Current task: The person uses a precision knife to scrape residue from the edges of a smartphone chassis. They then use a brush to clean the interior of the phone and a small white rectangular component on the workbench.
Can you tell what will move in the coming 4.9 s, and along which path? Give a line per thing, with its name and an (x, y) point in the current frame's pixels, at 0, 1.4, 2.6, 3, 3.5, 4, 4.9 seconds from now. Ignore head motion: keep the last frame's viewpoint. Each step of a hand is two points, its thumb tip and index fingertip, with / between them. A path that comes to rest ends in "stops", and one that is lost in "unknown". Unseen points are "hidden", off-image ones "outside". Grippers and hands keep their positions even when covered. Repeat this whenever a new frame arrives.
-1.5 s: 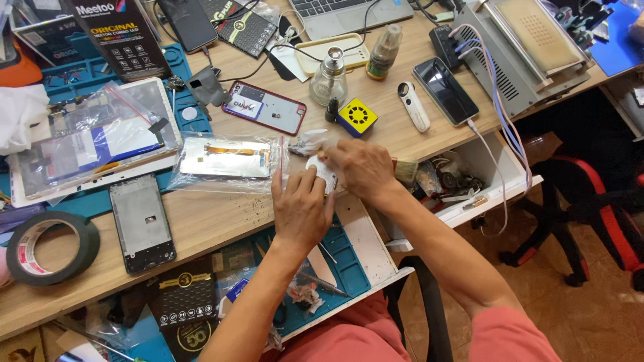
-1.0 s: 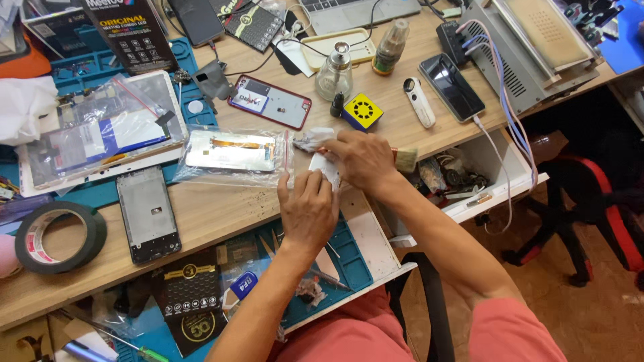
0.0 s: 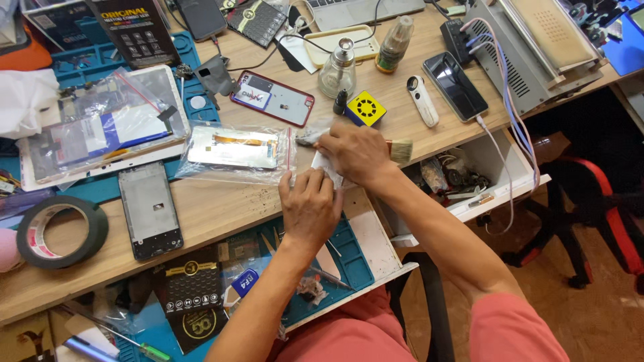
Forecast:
white rectangular phone battery: (326, 168) (317, 175) (325, 167) (329, 169) (329, 168) (332, 165) (342, 163)
red-handled paintbrush: (391, 151) (389, 163) (401, 171) (408, 163) (417, 169) (420, 177) (431, 171)
left hand: (341, 190)/(329, 185) (353, 209)/(326, 188) (351, 207)/(326, 186) (351, 206)/(328, 186) (341, 197)/(328, 187) (342, 191)/(333, 187) (337, 179)/(341, 163)
right hand: (321, 153)/(327, 150) (319, 173)/(321, 168) (329, 178)/(335, 174) (335, 164)/(344, 162) (346, 167)/(353, 165) (348, 176)/(355, 175) (360, 172)/(361, 167)

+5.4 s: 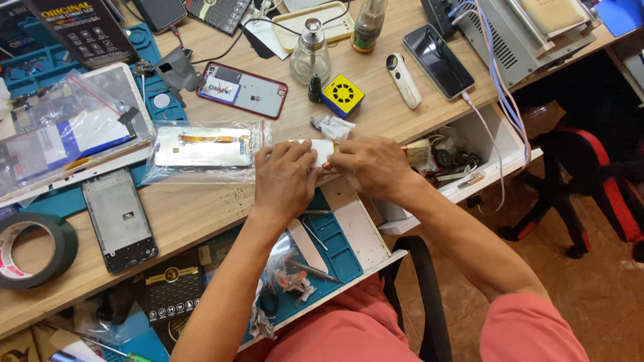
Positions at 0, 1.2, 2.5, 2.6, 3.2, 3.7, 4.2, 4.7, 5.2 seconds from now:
white rectangular phone battery: (319, 153) (317, 151) (317, 153) (315, 154) (307, 153) stops
red-handled paintbrush: (406, 155) (406, 160) (415, 171) (413, 170) (411, 173) (391, 130) (390, 136) (389, 134) (383, 130)
crumpled white tissue: (333, 128) (333, 128) (351, 157) (349, 152) (359, 119) stops
left hand: (321, 171)/(318, 158) (321, 170)/(315, 157) (326, 184)/(314, 169) (322, 184)/(313, 171) (310, 197)/(314, 175) (315, 203)/(315, 174) stops
right hand: (332, 173)/(338, 171) (334, 169)/(338, 167) (333, 193)/(336, 145) (345, 178)/(339, 157) (333, 168)/(343, 165) (317, 147)/(324, 145) (316, 140)/(320, 139) (315, 137)/(318, 137) (310, 134)/(315, 134)

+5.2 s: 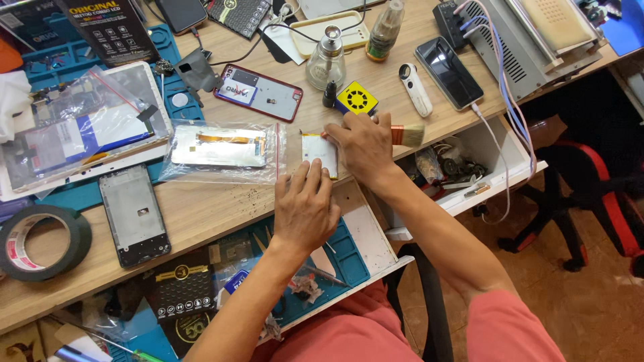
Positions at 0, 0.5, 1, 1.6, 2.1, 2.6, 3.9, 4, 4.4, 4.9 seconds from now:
red-handled paintbrush: (399, 135) (394, 142) (388, 139) (389, 139) (385, 133) (381, 132) (378, 135) (381, 131) (381, 139) (387, 134)
right hand: (327, 136)/(331, 136) (321, 144)/(325, 143) (317, 147)/(320, 146) (318, 149)/(322, 150) (314, 146)/(316, 145) (309, 148)/(312, 146) (308, 157)/(310, 153) (309, 143)/(309, 139) (312, 157)/(312, 149) (314, 149)/(316, 144)

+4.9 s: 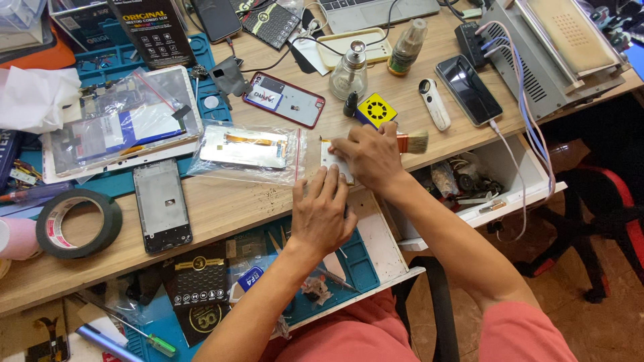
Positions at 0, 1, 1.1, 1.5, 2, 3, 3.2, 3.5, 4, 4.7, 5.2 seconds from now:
white rectangular phone battery: (333, 160) (336, 158) (337, 159) (337, 159) (338, 158) (338, 157) (338, 158) (339, 156) (340, 158) (348, 160) (346, 159)
red-handled paintbrush: (404, 143) (413, 145) (407, 136) (405, 139) (422, 170) (423, 171) (428, 174) (427, 175) (433, 180) (439, 183) (435, 176)
left hand: (350, 212)/(345, 180) (353, 210)/(347, 179) (353, 211)/(346, 179) (352, 211)/(346, 180) (354, 207)/(347, 178) (343, 180)/(340, 181) (342, 181)/(338, 181) (344, 180)/(338, 181) (344, 182)/(337, 183) (343, 185)/(346, 163) (354, 179)/(347, 170)
right hand: (332, 154)/(335, 150) (342, 154)/(347, 153) (337, 143)/(341, 141) (336, 144)/(339, 143) (353, 170)/(355, 170) (355, 173)/(355, 172) (356, 182)/(360, 182) (356, 181)/(360, 181) (361, 183)/(363, 182) (370, 169)/(373, 166) (372, 167)/(369, 166)

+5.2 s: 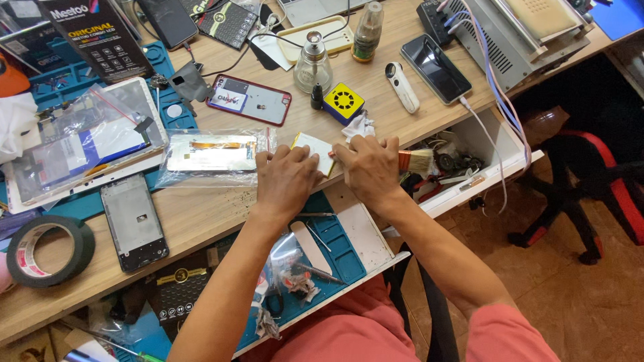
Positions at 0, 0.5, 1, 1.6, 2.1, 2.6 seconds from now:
white rectangular phone battery: (314, 154) (314, 153) (314, 153) (315, 152) (318, 157) (290, 172)
red-handled paintbrush: (404, 160) (404, 156) (404, 157) (396, 173) (425, 184) (332, 252)
left hand: (324, 173)/(317, 165) (324, 175)/(315, 168) (322, 174)/(316, 167) (321, 171)/(315, 169) (334, 195)/(319, 165) (293, 177)/(289, 187)
right hand: (341, 159)/(338, 158) (338, 153)/(339, 153) (337, 154)/(338, 154) (331, 173)/(326, 171) (362, 162)/(362, 148) (324, 263)/(314, 246)

